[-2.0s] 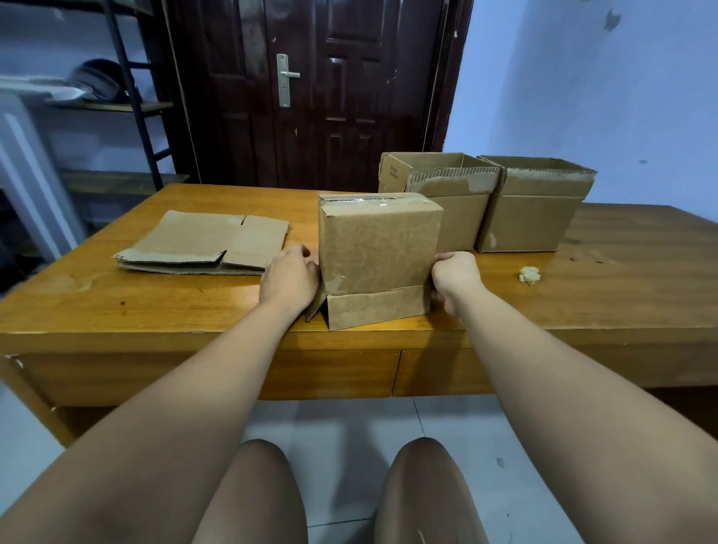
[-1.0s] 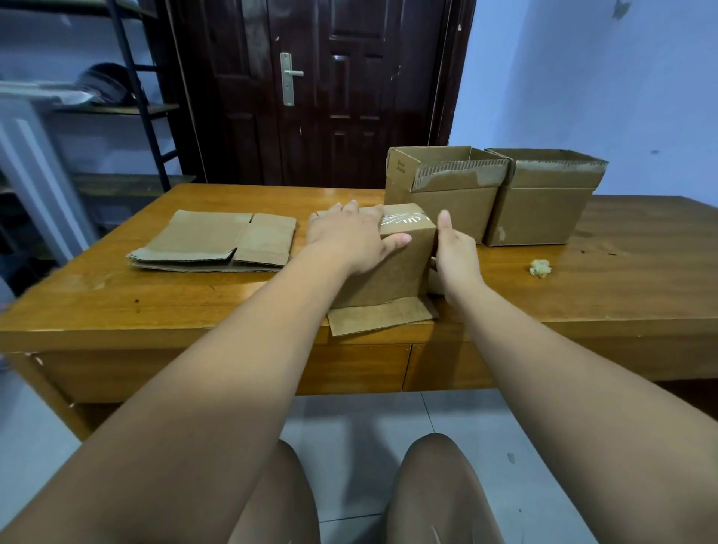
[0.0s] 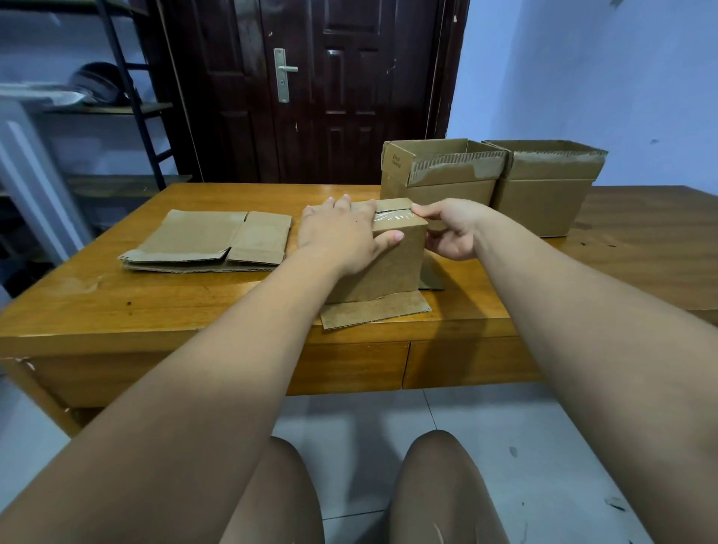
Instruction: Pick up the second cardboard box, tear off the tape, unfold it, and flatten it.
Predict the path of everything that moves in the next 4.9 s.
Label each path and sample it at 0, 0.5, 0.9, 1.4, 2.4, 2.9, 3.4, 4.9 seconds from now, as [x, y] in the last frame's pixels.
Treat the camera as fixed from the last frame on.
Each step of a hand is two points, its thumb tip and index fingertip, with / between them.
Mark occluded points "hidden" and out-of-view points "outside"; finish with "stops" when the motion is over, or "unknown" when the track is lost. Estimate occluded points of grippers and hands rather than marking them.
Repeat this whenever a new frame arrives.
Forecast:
small cardboard box: [378, 267] [378, 265] [378, 268] [379, 267] [373, 270] [376, 263] [370, 259] [355, 259]
strip of clear tape: [390, 215] [390, 215] [395, 215] [405, 211] [349, 195] [367, 189] [349, 182] [283, 220]
left hand: [402, 231]/[370, 200] [401, 231]/[369, 202] [401, 231]/[369, 203] [399, 230]/[368, 203] [392, 231]/[355, 216] [360, 191]/[356, 203] [334, 194]/[349, 191] [271, 217]/[280, 208]
right hand: [408, 208]/[407, 217] [408, 209]/[409, 218] [420, 232]/[417, 237] [422, 205]/[427, 196] [348, 190]/[348, 193] [387, 163]/[373, 167] [376, 191]/[364, 179] [369, 202]/[363, 197]

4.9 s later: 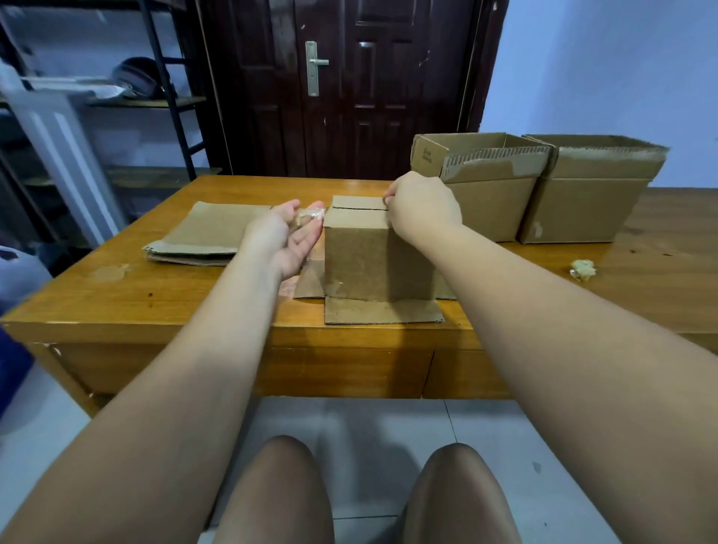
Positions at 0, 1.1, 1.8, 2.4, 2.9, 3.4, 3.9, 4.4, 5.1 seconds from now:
small cardboard box: [379, 258] [379, 259] [384, 265] [383, 267] [397, 259] [397, 260] [397, 261] [400, 262] [384, 263]
strip of clear tape: [306, 215] hidden [399, 163] [416, 164] [495, 210] [578, 243] [590, 224] [565, 264] [565, 264]
left hand: [294, 211]/[303, 203] [276, 177]/[297, 209] [397, 168]/[394, 151] [384, 191]/[395, 182] [396, 194]/[397, 204] [393, 191]/[394, 201] [392, 190]/[394, 201] [394, 194]/[394, 197] [415, 222]/[398, 203]
right hand: [397, 198]/[391, 192] [398, 200]/[391, 196] [401, 193]/[422, 126] [407, 165]/[405, 158] [506, 211]/[506, 212] [548, 247]/[587, 234] [522, 231]/[567, 224] [482, 198]/[469, 204] [427, 196]/[417, 207]

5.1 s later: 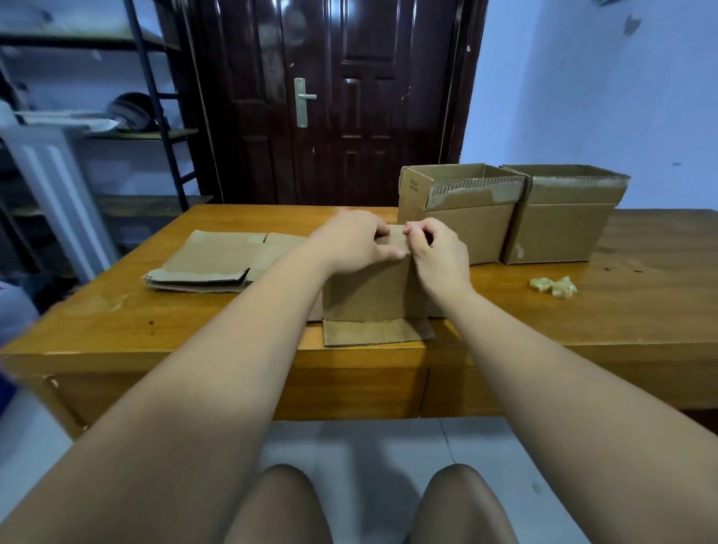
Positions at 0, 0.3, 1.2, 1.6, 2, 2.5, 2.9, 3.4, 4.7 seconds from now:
small cardboard box: [376, 286] [375, 286] [365, 277] [373, 281] [373, 275] [378, 257] [388, 256] [376, 248] [242, 253]
left hand: [403, 248]/[387, 230] [393, 259]/[374, 216] [364, 204]/[368, 253] [363, 233]/[362, 260] [357, 221]/[343, 223] [370, 277]/[320, 226] [374, 270]/[332, 231] [320, 249]/[313, 240] [190, 238]/[179, 254]
right hand: [413, 223]/[404, 234] [409, 222]/[408, 227] [400, 224]/[404, 234] [374, 245]/[385, 247] [417, 220]/[392, 216] [438, 171]/[436, 179] [404, 240]/[411, 228] [425, 205]/[422, 215] [264, 264]/[282, 252]

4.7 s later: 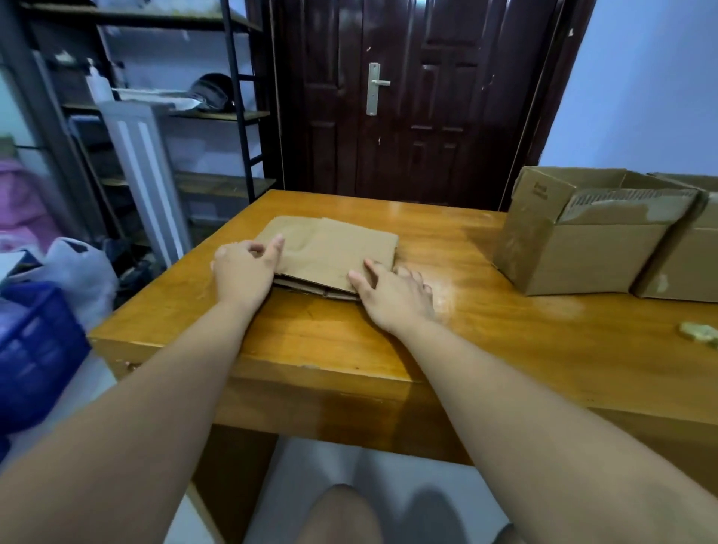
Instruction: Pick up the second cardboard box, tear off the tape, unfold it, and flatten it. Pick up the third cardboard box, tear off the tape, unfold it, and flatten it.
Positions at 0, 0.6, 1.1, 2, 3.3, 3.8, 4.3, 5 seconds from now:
small cardboard box: [328, 251] [330, 251] [333, 250] [338, 233] [327, 234] stops
cardboard box with torn corrugated flap: [589, 232] [589, 232] [589, 232] [589, 232] [553, 230] [483, 188] [479, 192] [470, 247]
left hand: [280, 232]/[263, 246] [286, 254]/[254, 253] [303, 251]/[292, 246] [366, 280]/[356, 232] [530, 273]/[474, 234] [458, 216]/[438, 212] [437, 192]/[408, 198] [428, 221]/[432, 244]
right hand: [355, 268]/[370, 254] [349, 281]/[350, 263] [352, 281]/[350, 263] [415, 275]/[412, 241] [584, 218]/[586, 208] [614, 172]/[602, 176] [626, 189]/[573, 220] [572, 291]/[558, 287]

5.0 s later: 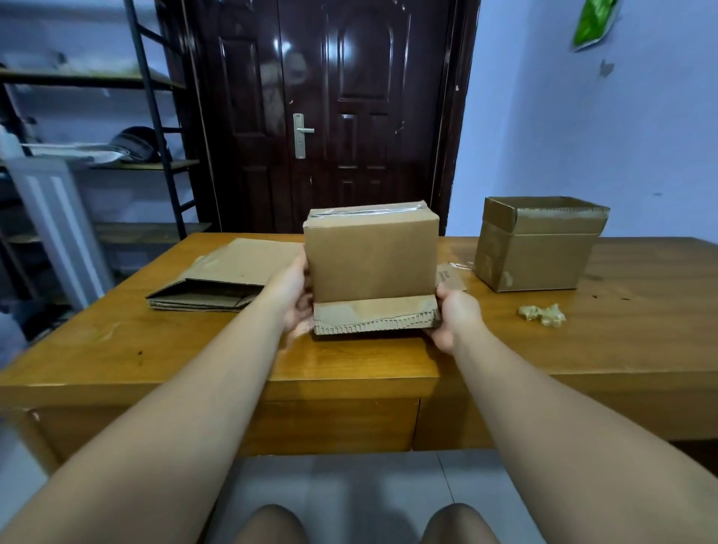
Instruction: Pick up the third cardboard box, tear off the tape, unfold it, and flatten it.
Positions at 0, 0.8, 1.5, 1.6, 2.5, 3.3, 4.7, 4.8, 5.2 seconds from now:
cardboard box with torn corrugated flap: [372, 267] [379, 279] [395, 294] [395, 295] [391, 297] [389, 298] [380, 300] stops
strip of clear tape: [368, 210] [368, 210] [368, 210] [368, 210] [368, 210] [353, 252] [355, 246] [355, 247] [359, 253]
left hand: [307, 247]/[320, 266] [304, 299]/[299, 285] [319, 312]/[317, 303] [323, 304]/[326, 301] [339, 248]/[335, 253] [323, 242]/[330, 229] [335, 232]/[345, 213] [339, 241]/[346, 224] [342, 252]/[351, 240]
right hand: [434, 291]/[428, 290] [449, 304]/[473, 286] [445, 250]/[452, 245] [447, 251]/[454, 245] [447, 249]/[434, 230] [351, 256]/[364, 244] [364, 231]/[372, 248] [368, 229]/[376, 248] [380, 249]/[376, 247]

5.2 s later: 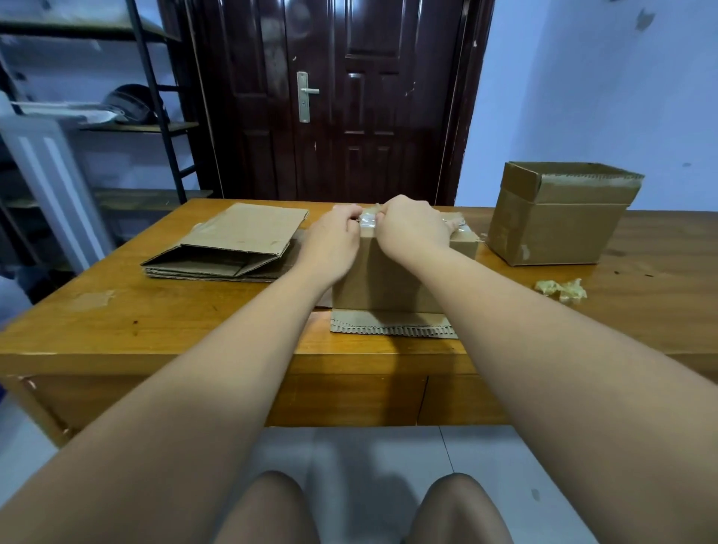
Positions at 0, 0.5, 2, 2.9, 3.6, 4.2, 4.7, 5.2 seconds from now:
cardboard box with torn corrugated flap: [387, 273] [402, 272] [406, 271] [406, 271] [406, 272] [407, 271] stops
strip of clear tape: [369, 218] [418, 198] [484, 244] [485, 253] [484, 265] [483, 276] [482, 273] [526, 214]
left hand: [348, 218]/[359, 206] [361, 223]/[372, 223] [362, 221]/[370, 217] [361, 222]/[369, 216] [361, 222]/[367, 214] [362, 221]/[367, 213] [363, 220]/[368, 211] [383, 211]/[392, 207]
right hand: [390, 216]/[386, 214] [442, 186]/[428, 203] [494, 252]/[475, 247] [480, 267]/[494, 246] [515, 284]/[524, 250] [494, 270]/[493, 263] [488, 265]/[479, 265] [524, 224]/[533, 215]

